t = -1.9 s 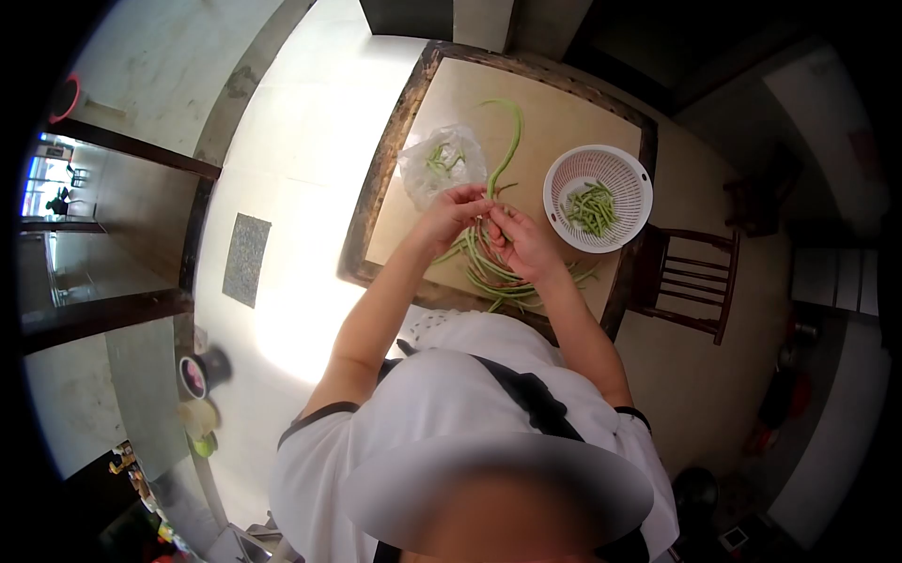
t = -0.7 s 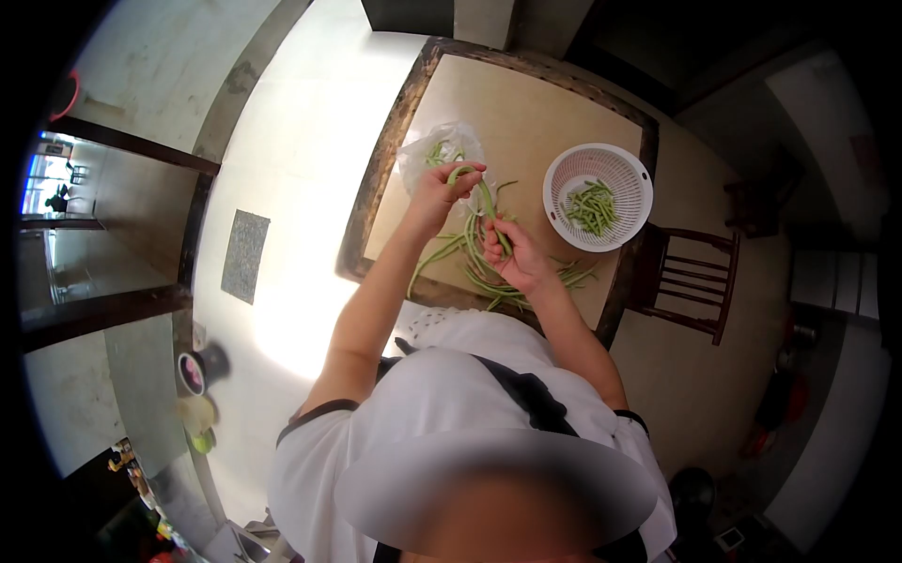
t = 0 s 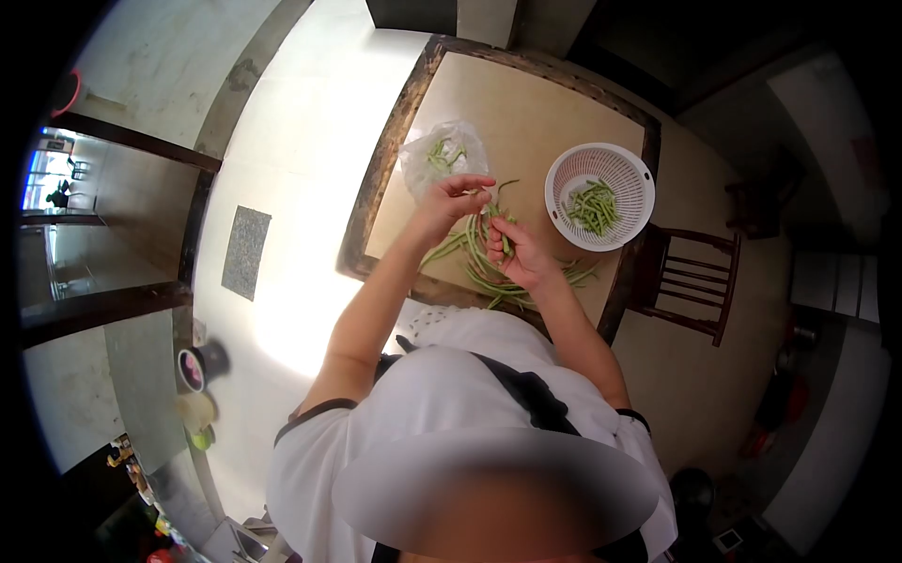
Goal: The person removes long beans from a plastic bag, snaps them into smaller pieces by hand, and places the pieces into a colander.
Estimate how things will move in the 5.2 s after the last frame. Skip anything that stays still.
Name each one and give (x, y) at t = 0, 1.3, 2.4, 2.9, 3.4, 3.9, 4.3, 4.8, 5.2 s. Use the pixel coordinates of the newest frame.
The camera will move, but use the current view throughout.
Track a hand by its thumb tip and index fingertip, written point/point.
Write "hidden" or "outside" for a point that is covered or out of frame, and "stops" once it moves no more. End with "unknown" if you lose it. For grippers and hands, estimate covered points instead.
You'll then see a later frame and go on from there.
long green bean: (498, 214) (513, 237) hidden hidden hidden hidden hidden hidden hidden
long green bean: hidden hidden (478, 204) (469, 171) (466, 188) (415, 159) (434, 145) (485, 185) (464, 156)
left hand: (488, 200)/(492, 186) (494, 229)/(495, 227) (463, 232)/(465, 230) (486, 200)/(483, 199) (451, 218)/(458, 215) (424, 202)/(432, 197) (456, 183)/(457, 184) (483, 182)/(488, 180) (463, 169)/(469, 174)
right hand: (497, 220)/(495, 227) (500, 240)/(496, 239) (524, 240)/(514, 244) (510, 239)/(504, 254) (451, 265)/(451, 259) (487, 170)/(488, 162) (461, 202)/(454, 210) (504, 198)/(501, 208) (502, 205)/(498, 205)

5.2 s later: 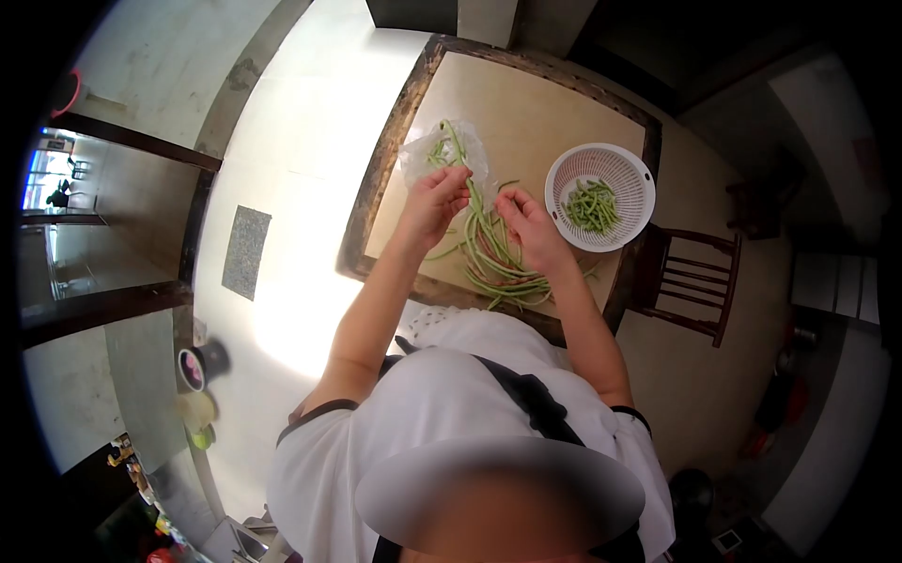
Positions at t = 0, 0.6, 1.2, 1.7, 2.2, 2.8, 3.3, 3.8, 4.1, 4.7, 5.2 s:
long green bean: (462, 158) (456, 174) (412, 164) (423, 163) (431, 159) (451, 168) (490, 191) (482, 198) (495, 187) (454, 182) (448, 191)
left hand: (461, 170)/(468, 176) (453, 199)/(455, 200) (411, 168)/(418, 169) (419, 165)/(426, 166) (428, 161)/(435, 163) (449, 159)/(459, 156) (486, 180)/(494, 180) (484, 182)/(495, 181) (493, 202)/(499, 199) (444, 173)/(455, 172) (447, 186)/(456, 186)
right hand: (500, 207)/(496, 207) (475, 200)/(476, 194) (469, 145)/(465, 128) (466, 143)/(457, 124) (464, 141)/(470, 126) (463, 189)/(456, 201) (494, 215)/(498, 222) (485, 213)/(478, 222) (489, 198)/(484, 207) (525, 189)/(521, 193) (467, 218)/(467, 209)

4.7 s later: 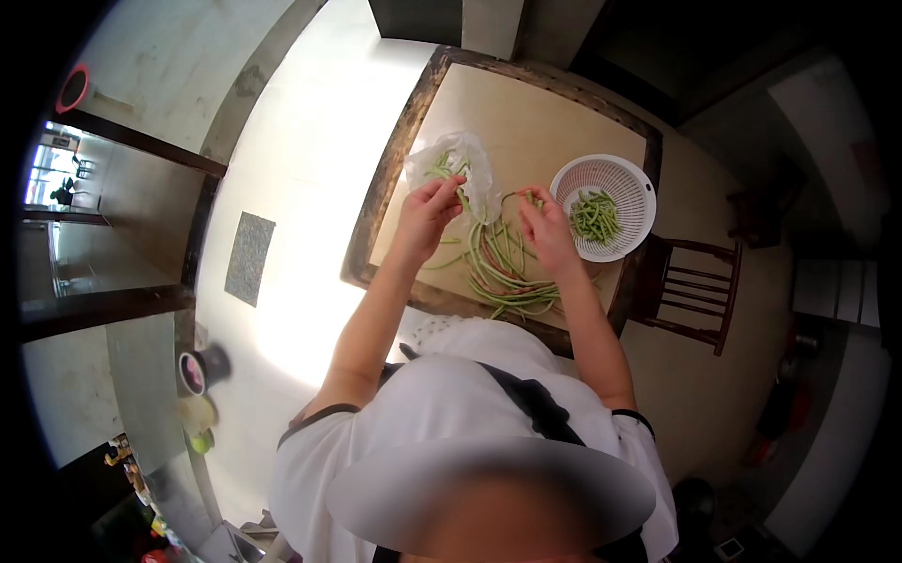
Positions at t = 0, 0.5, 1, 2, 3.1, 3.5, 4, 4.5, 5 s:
long green bean: (459, 191) (454, 200) (424, 204) (443, 165) (480, 204) (457, 199) (471, 207) (455, 180) (452, 176)
left hand: (450, 183)/(461, 182) (453, 196)/(462, 196) (425, 208)/(433, 193) (445, 171)/(446, 164) (473, 198)/(481, 202) (451, 183)/(459, 185) (463, 196)/(465, 191) (448, 186)/(449, 179) (445, 179)/(448, 180)
right hand: (529, 199)/(524, 203) (473, 227)/(472, 218) (461, 160)/(460, 153) (490, 189)/(486, 191) (488, 207)/(493, 195) (478, 244)/(480, 238) (479, 219)/(481, 212) (462, 185)/(466, 181) (457, 177)/(458, 175)

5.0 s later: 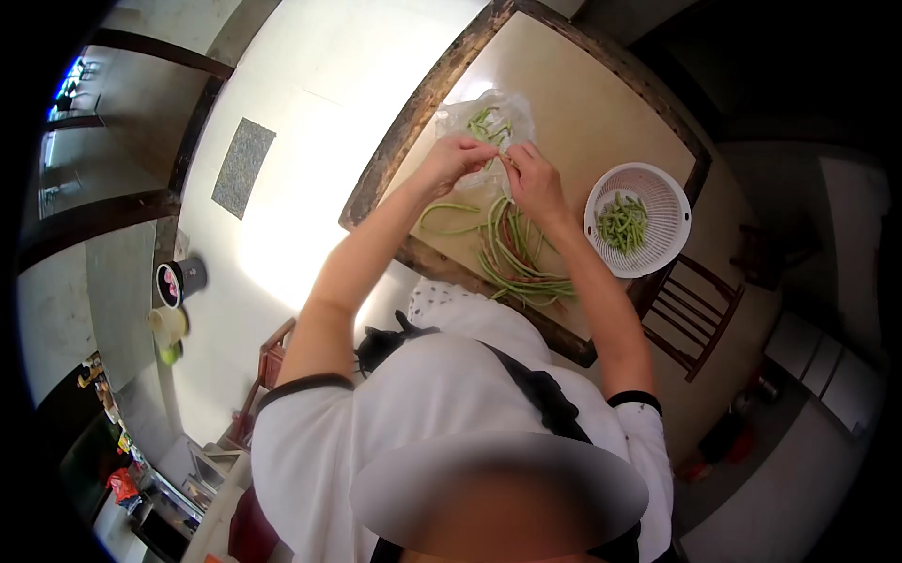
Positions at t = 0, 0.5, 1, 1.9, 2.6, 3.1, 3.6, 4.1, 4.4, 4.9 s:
long green bean: (502, 155) (530, 132) (537, 166) (530, 157) (619, 227) hidden hidden hidden hidden hidden
long green bean: (434, 207) (434, 207) (434, 207) (434, 207) (434, 207) (473, 212) (493, 208) (478, 152) (542, 160) (607, 207)
left hand: (492, 155)/(493, 156) (422, 133)/(430, 131) (509, 165)/(510, 159) (512, 148)/(512, 141) (441, 167)/(442, 163) (470, 218)/(467, 210) (497, 209)/(496, 201) (450, 117)/(457, 115) (477, 139)/(488, 137) (561, 220)/(564, 215)
right hand: (507, 161)/(510, 159) (511, 133)/(523, 136) (535, 159)/(523, 154) (525, 165)/(521, 149) (610, 228)/(615, 217) (525, 224)/(523, 208) (507, 211)/(507, 210) (509, 156)/(510, 141) (528, 181)/(530, 154) (596, 221)/(578, 209)

